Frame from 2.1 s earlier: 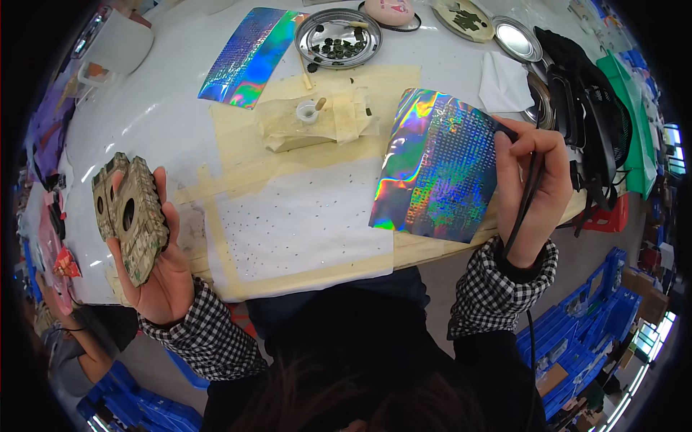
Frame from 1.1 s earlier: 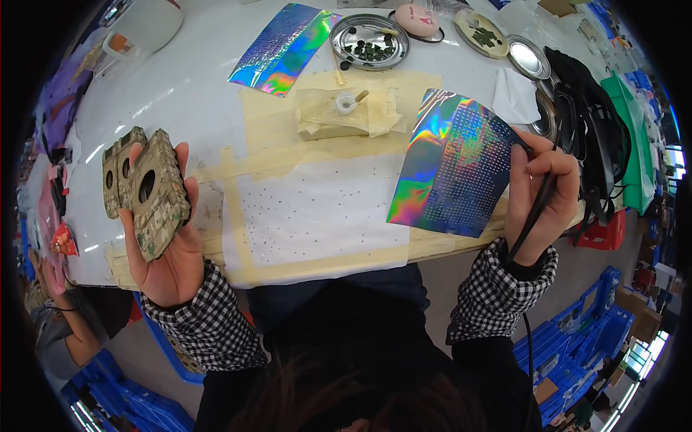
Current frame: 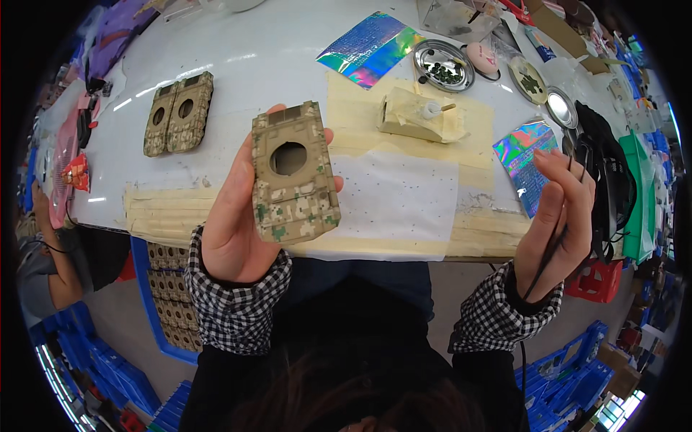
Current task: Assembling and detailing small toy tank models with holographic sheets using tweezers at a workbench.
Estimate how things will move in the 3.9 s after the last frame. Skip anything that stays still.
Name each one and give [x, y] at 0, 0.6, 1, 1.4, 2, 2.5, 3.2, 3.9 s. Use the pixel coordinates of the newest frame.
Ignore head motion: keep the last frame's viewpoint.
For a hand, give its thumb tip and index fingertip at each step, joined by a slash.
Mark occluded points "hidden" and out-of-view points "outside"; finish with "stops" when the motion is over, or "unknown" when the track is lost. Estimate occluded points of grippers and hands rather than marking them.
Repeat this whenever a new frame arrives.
camouflage toy tank hull: [294, 174] [341, 175] [356, 179] [361, 183] [361, 186] [347, 188] [330, 190] [320, 189]
black tweezers: [556, 232] [511, 177] [559, 241] [499, 234] [494, 232] [534, 191] [526, 225] [516, 208]
glue needle with wooden handle: [447, 108] [478, 122] [535, 163] [450, 190] [445, 186] [507, 124] [467, 123] [467, 123]
left hand: [227, 157]/[280, 108] [284, 160]/[313, 118] [304, 166]/[325, 121] [305, 164]/[334, 124] [303, 166]/[336, 126] [291, 170]/[325, 128] [275, 165]/[309, 126] [266, 165]/[317, 122]
right hand: [547, 175]/[547, 159] [485, 129]/[496, 117] [535, 169]/[547, 150] [456, 193]/[455, 176] [452, 187]/[449, 173] [522, 126]/[528, 119] [495, 210]/[507, 185] [493, 199]/[488, 193]

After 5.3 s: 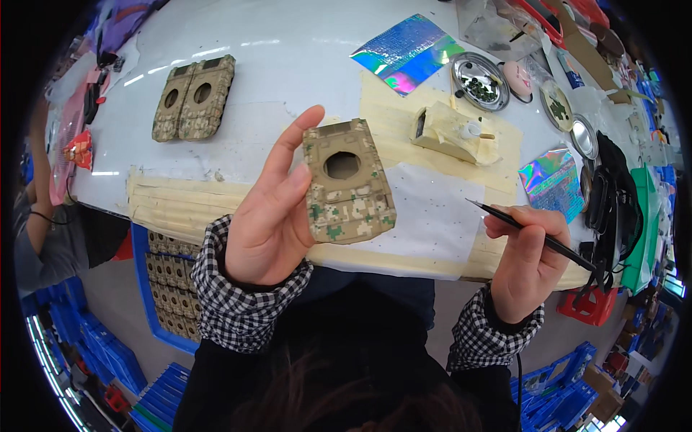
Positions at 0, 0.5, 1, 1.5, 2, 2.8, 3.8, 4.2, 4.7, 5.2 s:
camouflage toy tank hull: [348, 181] [340, 198] [339, 203] [337, 201] [336, 200] [336, 200] [331, 198] [332, 193] stops
black tweezers: [534, 233] [474, 241] [464, 255] [457, 254] [444, 261] [449, 252] [447, 246] [448, 232] [443, 243] [442, 243]
left hand: [301, 158]/[324, 115] [306, 188]/[331, 126] [319, 217]/[335, 134] [322, 216]/[334, 136] [325, 220]/[330, 136] [321, 222]/[333, 134] [321, 223]/[330, 132] [312, 210]/[324, 134] unknown
right hand: [532, 229]/[516, 215] [446, 242]/[429, 215] [423, 256]/[412, 230] [415, 257]/[404, 228] [402, 265]/[399, 234] [423, 257]/[410, 226] [419, 251]/[405, 221] [428, 236]/[415, 209] [402, 245]/[399, 213] [404, 240]/[398, 213]

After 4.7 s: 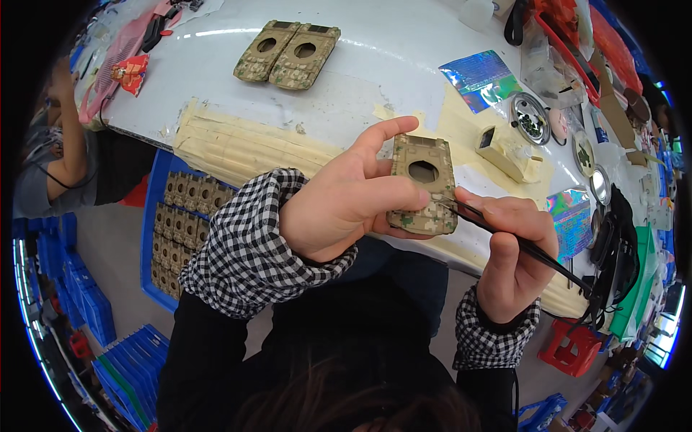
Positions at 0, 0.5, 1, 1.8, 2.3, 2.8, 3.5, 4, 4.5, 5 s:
black tweezers: [519, 241] [519, 240] [519, 240] [514, 255] [508, 260] [507, 265] [539, 267] [539, 252] [508, 264] [499, 280]
right hand: [493, 236]/[487, 213] [494, 233]/[488, 213] [497, 234]/[488, 213] [479, 254]/[483, 224] [467, 263]/[481, 228] [466, 275]/[482, 237] [538, 293]/[530, 234] [537, 261]/[523, 228] [480, 278]/[488, 236] [450, 288]/[479, 254]

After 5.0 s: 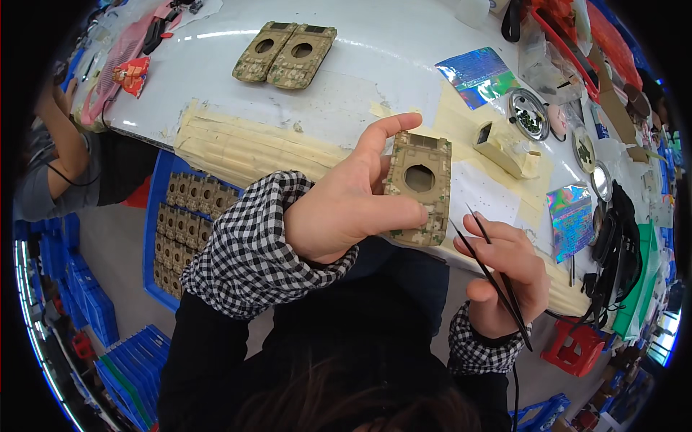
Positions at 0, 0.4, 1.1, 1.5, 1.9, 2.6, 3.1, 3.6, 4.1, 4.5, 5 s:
camouflage toy tank hull: [418, 189] [419, 191] [418, 193] [418, 193] [416, 193] [414, 192] [402, 155] [408, 168] [420, 194] stops
black tweezers: [497, 281] [486, 288] [483, 286] [481, 285] [482, 284] [488, 283] [580, 252] [548, 196] [540, 240] [526, 240] [537, 238]
glue needle with wooden handle: [533, 152] [533, 152] [533, 152] [533, 152] [533, 152] [533, 152] [533, 152] [525, 153] [498, 218] [484, 214] [498, 208]
right hand: [448, 289]/[478, 254] [424, 289]/[459, 266] [425, 281]/[455, 265] [425, 280]/[455, 263] [424, 276]/[456, 262] [430, 281]/[459, 263] [588, 233]/[567, 205] [527, 161]/[537, 152] [509, 220]/[508, 199] [495, 211]/[492, 201] [516, 205]/[508, 194]

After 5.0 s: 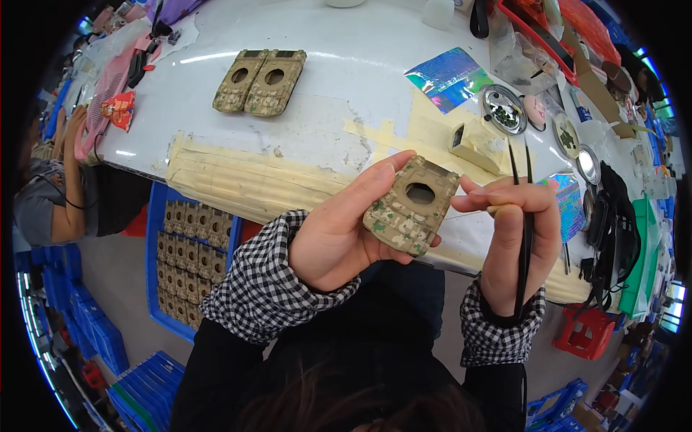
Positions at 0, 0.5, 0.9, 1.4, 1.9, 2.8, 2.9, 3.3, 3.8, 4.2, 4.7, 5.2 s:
camouflage toy tank hull: [412, 204] [349, 150] [354, 156] [360, 160] [365, 159] [366, 156] [365, 156] [369, 154] [398, 203] [404, 216] stops
black tweezers: [527, 232] [539, 187] [534, 227] [478, 241] [466, 235] [466, 234] [465, 234] [478, 234] [510, 249] [494, 253] [488, 250] [488, 249]
glue needle with wooden handle: [487, 210] [515, 144] [507, 150] stops
left hand: [379, 163]/[415, 157] [305, 117]/[356, 94] [312, 122]/[361, 98] [307, 114]/[362, 108] [307, 113]/[364, 106] [311, 113]/[367, 105] [310, 113]/[369, 104] [319, 115]/[369, 102] [376, 217]/[404, 143] [376, 242]/[414, 164] stops
right hand: [504, 204]/[495, 195] [524, 142]/[532, 142] [547, 246]/[546, 176] [437, 240]/[445, 221] [429, 234]/[431, 217] [426, 230]/[429, 216] [426, 231]/[428, 217] [446, 231]/[444, 217] [490, 261]/[473, 230] [454, 270]/[443, 240] [444, 267]/[434, 236] [442, 267]/[435, 236]

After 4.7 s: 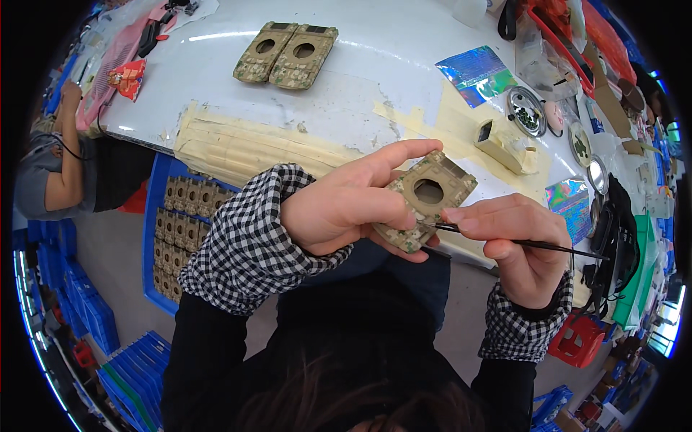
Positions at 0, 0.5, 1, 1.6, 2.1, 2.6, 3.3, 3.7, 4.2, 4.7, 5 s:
camouflage toy tank hull: [424, 201] [426, 200] [426, 199] [421, 194] [415, 175] [355, 98] [366, 80] [370, 75] [361, 82] stops
black tweezers: [517, 239] [516, 239] [517, 241] [535, 227] [568, 230] [567, 224] [563, 233] [562, 230] stops
left hand: [407, 222]/[437, 151] [409, 222]/[437, 151] [410, 224]/[437, 151] [410, 200]/[435, 143] [395, 135]/[417, 124] [351, 90]/[337, 61] [356, 75]/[341, 49] [350, 70]/[340, 49] [206, 78]/[189, 62] [278, 100]/[236, 49] [274, 100]/[247, 53]
right hand: [474, 253]/[465, 221] [473, 253]/[467, 222] [470, 257]/[467, 223] [530, 237]/[502, 204] [567, 233]/[541, 203] [564, 210]/[553, 198] [559, 219]/[549, 206] [557, 213]/[548, 201] [560, 213]/[550, 201] [561, 209]/[552, 197] [562, 208]/[552, 195]

